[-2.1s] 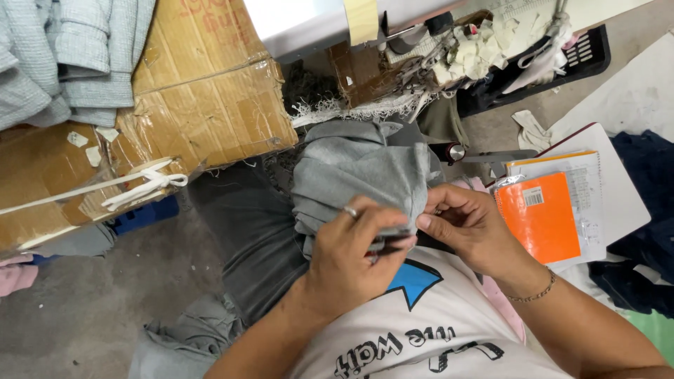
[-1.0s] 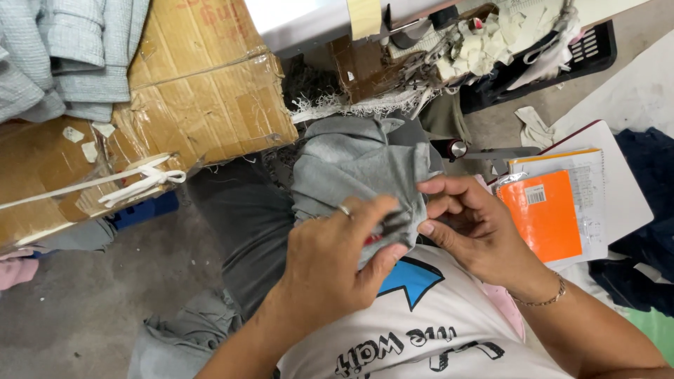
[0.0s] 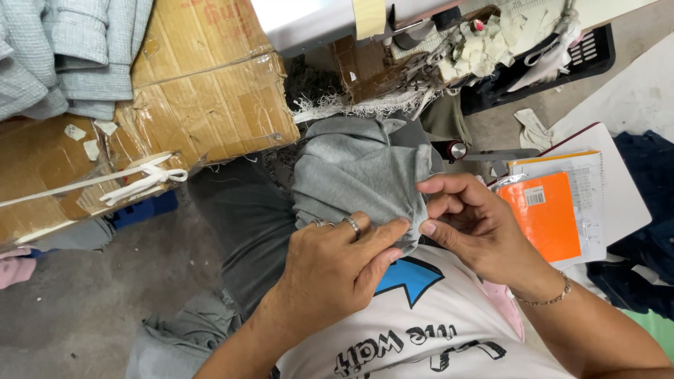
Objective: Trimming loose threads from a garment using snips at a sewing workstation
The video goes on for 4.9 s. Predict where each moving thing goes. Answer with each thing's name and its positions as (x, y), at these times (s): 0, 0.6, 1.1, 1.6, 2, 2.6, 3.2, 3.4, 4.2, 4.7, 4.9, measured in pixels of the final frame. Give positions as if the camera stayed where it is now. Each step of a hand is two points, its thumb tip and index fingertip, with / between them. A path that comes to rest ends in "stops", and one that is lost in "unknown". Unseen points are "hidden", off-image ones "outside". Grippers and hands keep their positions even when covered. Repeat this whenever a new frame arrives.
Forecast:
grey garment: (363, 177) (364, 179) (369, 187) (369, 171) (368, 173) (369, 172) (367, 173) (367, 174) (367, 174) (371, 166) (364, 170)
red-handled thread snips: hidden (395, 259) (404, 321) (384, 247) (386, 250) (388, 249) (386, 248) (389, 250) (389, 249) (375, 219) (371, 220)
left hand: (399, 249)/(405, 221) (403, 267)/(403, 248) (418, 346)/(419, 325) (408, 249)/(403, 220) (406, 251)/(411, 222) (406, 252)/(411, 224) (406, 257)/(410, 235) (408, 257)/(410, 236) (407, 257)/(407, 237) (399, 231)/(389, 221) (439, 273)/(399, 222)
right hand: (424, 228)/(421, 189) (433, 245)/(433, 204) (431, 226)/(443, 201) (435, 229)/(450, 203) (433, 233)/(447, 206) (432, 235)/(445, 210) (434, 237)/(440, 215) (433, 238)/(439, 215) (431, 239)/(439, 215) (425, 239)/(435, 215) (430, 226)/(436, 199)

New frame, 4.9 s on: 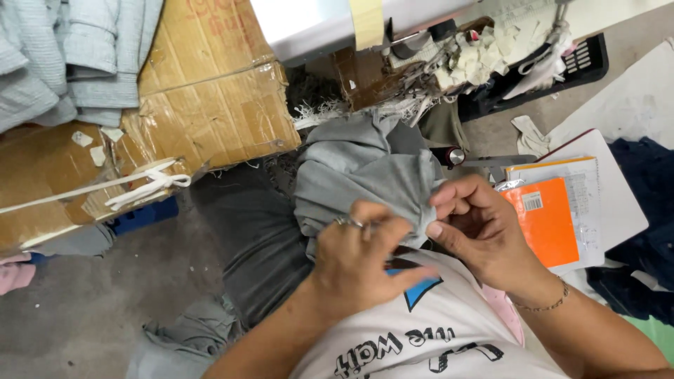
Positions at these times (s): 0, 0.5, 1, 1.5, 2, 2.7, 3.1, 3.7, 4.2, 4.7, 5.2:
grey garment: (366, 175) (362, 185) (369, 188) (375, 190) (369, 185) (367, 181) (366, 180) (363, 202) (358, 214) (320, 249) (315, 213)
red-handled thread snips: (374, 222) (365, 224) (371, 225) (369, 216) (373, 218) (372, 213) (365, 210) (293, 220) (257, 237) (112, 348) (162, 335)
left hand: (439, 276)/(401, 225) (401, 233)/(394, 248) (408, 231)/(418, 240) (399, 217)/(384, 249) (404, 223)/(406, 237) (403, 214)/(373, 246) (397, 209)/(371, 244) (318, 217)/(321, 240) (278, 235)/(303, 248) (151, 366)/(204, 353) (167, 281)/(184, 280)
right hand: (431, 230)/(436, 203) (429, 229)/(427, 237) (452, 229)/(458, 238) (518, 219)/(509, 230) (474, 131)/(480, 124) (438, 221)/(433, 216) (465, 205)/(459, 211) (435, 213)/(445, 197) (641, 131)/(621, 137) (403, 317)/(401, 331) (500, 293)/(537, 292)

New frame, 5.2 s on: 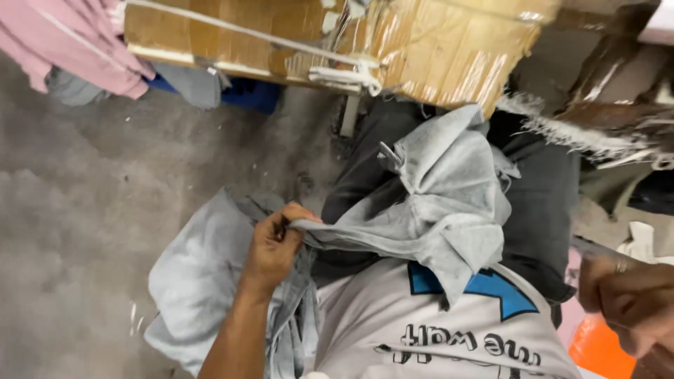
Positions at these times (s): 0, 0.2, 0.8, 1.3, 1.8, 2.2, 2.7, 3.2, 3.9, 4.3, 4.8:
grey garment: (434, 205) (434, 211) (408, 223) (413, 230) (426, 229) (424, 230) (406, 235) (423, 230) (431, 228) (437, 223) (434, 221)
red-handled thread snips: (321, 246) (331, 248) (357, 256) (344, 234) (355, 228) (369, 231) (361, 209) (367, 219) (420, 321) (418, 272) (439, 271)
left hand: (303, 221)/(314, 225) (299, 232)/(324, 224) (375, 251)/(377, 244) (370, 244)/(380, 241) (375, 234)/(392, 239) (401, 248)/(397, 254) (390, 227)/(392, 227) (399, 231)/(401, 232) (444, 311)/(434, 298) (421, 271)/(427, 263) (427, 262)/(418, 262)
right hand: (614, 323)/(654, 340) (673, 319)/(651, 318) (477, 307)/(462, 321) (450, 243)/(453, 249) (474, 232)/(481, 248) (481, 223)/(479, 206) (429, 242)/(424, 234) (518, 252)/(512, 269) (452, 260)/(441, 249) (452, 261)/(435, 256) (446, 273)/(437, 261)

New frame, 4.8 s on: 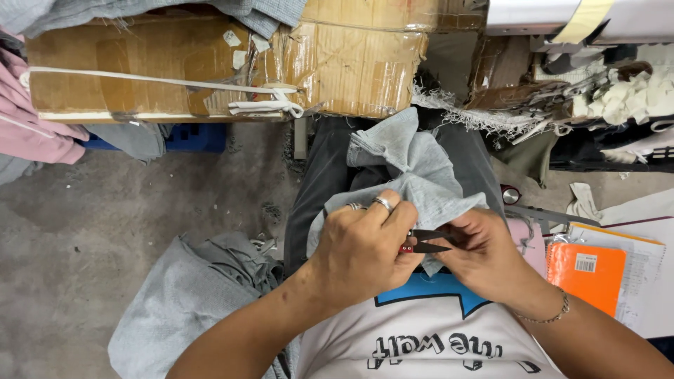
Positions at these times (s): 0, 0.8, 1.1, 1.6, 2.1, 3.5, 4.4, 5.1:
red-handled thread snips: (419, 241) (402, 231) (378, 221) (373, 231) hidden hidden (359, 177) (333, 143)
left hand: (405, 231)/(397, 232) (402, 234)/(413, 221) (398, 223)/(405, 234) (423, 260)/(403, 230) (398, 235)/(388, 249) (430, 272)/(470, 269) (381, 185)/(381, 197) (364, 142)/(366, 151)
right hand: (421, 243)/(412, 231) (421, 242)/(412, 234) (420, 245)/(425, 251) (424, 246)/(412, 230) (422, 245)/(447, 255) (427, 274)/(426, 276) (575, 209)/(566, 226) unknown

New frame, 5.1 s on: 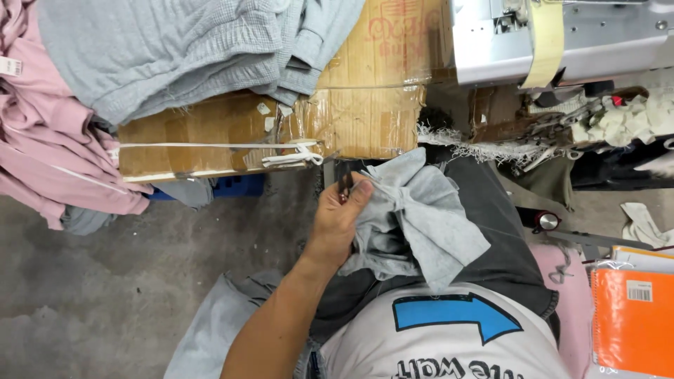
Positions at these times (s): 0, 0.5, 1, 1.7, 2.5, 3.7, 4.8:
grey garment: (416, 216) (430, 216) (420, 214) (423, 214) (428, 211) stops
red-handled thread snips: (344, 186) (411, 256) (403, 294) (408, 291) (401, 243) (419, 261) (414, 262)
left hand: (371, 183)/(373, 191) (440, 252)/(442, 248) (405, 257)/(416, 253) (413, 263)/(425, 264) (403, 234)/(397, 230) (422, 262)/(425, 241) (420, 265)/(426, 245)

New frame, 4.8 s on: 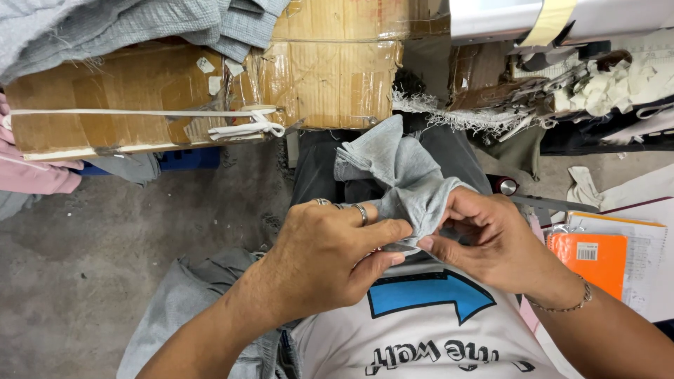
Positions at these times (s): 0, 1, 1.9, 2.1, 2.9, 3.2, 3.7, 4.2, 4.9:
left hand: (399, 253)/(405, 229) (403, 262)/(404, 239) (400, 259)/(401, 242) (401, 262)/(399, 244) (395, 249)/(401, 239) (397, 261)/(402, 235) (396, 261)/(401, 235) (398, 261)/(400, 237) (404, 269)/(397, 252)
right hand: (420, 243)/(418, 229) (417, 248)/(418, 238) (413, 249)/(422, 244) (411, 251)/(421, 247) (413, 250)/(421, 242) (416, 248)/(417, 234) (416, 249)/(418, 236) (417, 248)/(420, 237) (413, 256)/(418, 243)

